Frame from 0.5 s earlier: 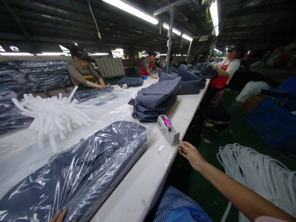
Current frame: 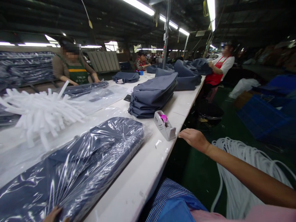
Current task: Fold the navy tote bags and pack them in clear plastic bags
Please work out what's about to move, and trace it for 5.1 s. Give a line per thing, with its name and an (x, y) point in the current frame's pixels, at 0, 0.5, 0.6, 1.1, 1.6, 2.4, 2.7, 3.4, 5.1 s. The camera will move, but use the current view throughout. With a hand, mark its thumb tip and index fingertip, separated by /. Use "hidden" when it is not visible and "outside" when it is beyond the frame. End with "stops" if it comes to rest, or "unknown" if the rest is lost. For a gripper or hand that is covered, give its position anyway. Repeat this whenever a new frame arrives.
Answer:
navy tote bag wrapped in clear plastic: (76, 168) (76, 168) (76, 168) (76, 168) (76, 168) (76, 168) (90, 166) (90, 161) (102, 179)
right hand: (181, 138)/(180, 138) (148, 147)/(148, 148) (131, 157)/(131, 157) (38, 218)/(46, 211) (45, 218)/(48, 204) (104, 189)/(107, 197) (117, 174)/(114, 179) (101, 163)/(94, 163) (143, 148)/(134, 141)

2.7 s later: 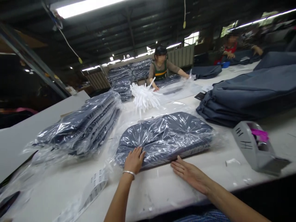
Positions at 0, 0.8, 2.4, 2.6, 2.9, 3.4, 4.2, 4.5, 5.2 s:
navy tote bag wrapped in clear plastic: (162, 139) (174, 137) (174, 154) (147, 166) (133, 184) stops
strip of barcode labels: (89, 194) (89, 194) (89, 194) (89, 194) (89, 194) (80, 206) (89, 202) (88, 200) (92, 192)
left hand: (144, 153)/(142, 148) (156, 150)/(163, 137) (136, 165)/(134, 155) (116, 171)/(118, 164) (87, 182)/(89, 176) (88, 185)/(89, 176) (85, 204)/(87, 189) (81, 203)/(81, 187) (62, 200)/(47, 195)
right hand: (179, 158)/(174, 159) (172, 142)/(168, 140) (210, 154)/(199, 140) unknown

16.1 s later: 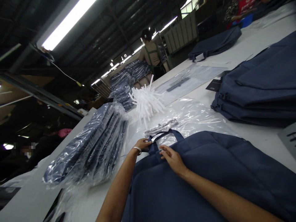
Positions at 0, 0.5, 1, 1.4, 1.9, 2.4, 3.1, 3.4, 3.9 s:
navy tote bag with hang tag: (203, 176) (199, 174) (198, 173) (196, 175) (193, 173) (193, 173) (200, 179) (202, 184) (202, 184)
left hand: (152, 141)/(151, 141) (153, 145)/(151, 143) (155, 144)/(154, 145) (148, 148)/(149, 142) (149, 154)/(153, 153) (148, 154)/(150, 154) (148, 167)/(145, 157) (148, 170)/(147, 162) (159, 179)/(156, 169)
right hand: (162, 151)/(160, 147) (148, 136)/(147, 138) (149, 135)/(148, 138) (150, 133)/(149, 136) (150, 134)/(152, 139) (150, 134)/(151, 139) (150, 134)/(149, 136) (154, 134)/(153, 134) (158, 137)/(158, 133)

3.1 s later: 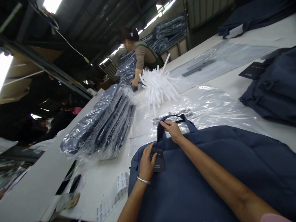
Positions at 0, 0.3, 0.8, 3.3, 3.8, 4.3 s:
navy tote bag with hang tag: (208, 173) (209, 177) (209, 177) outside (147, 183) (170, 187)
small clear plastic packet: hidden hidden hidden hidden (154, 176) (167, 178)
left hand: (155, 153)/(153, 143) (155, 156)/(155, 148) (165, 166)/(163, 156) unknown
right hand: (160, 121)/(159, 123) (165, 122)/(164, 122) (168, 126)/(167, 121) outside/(203, 198) outside outside/(165, 209)

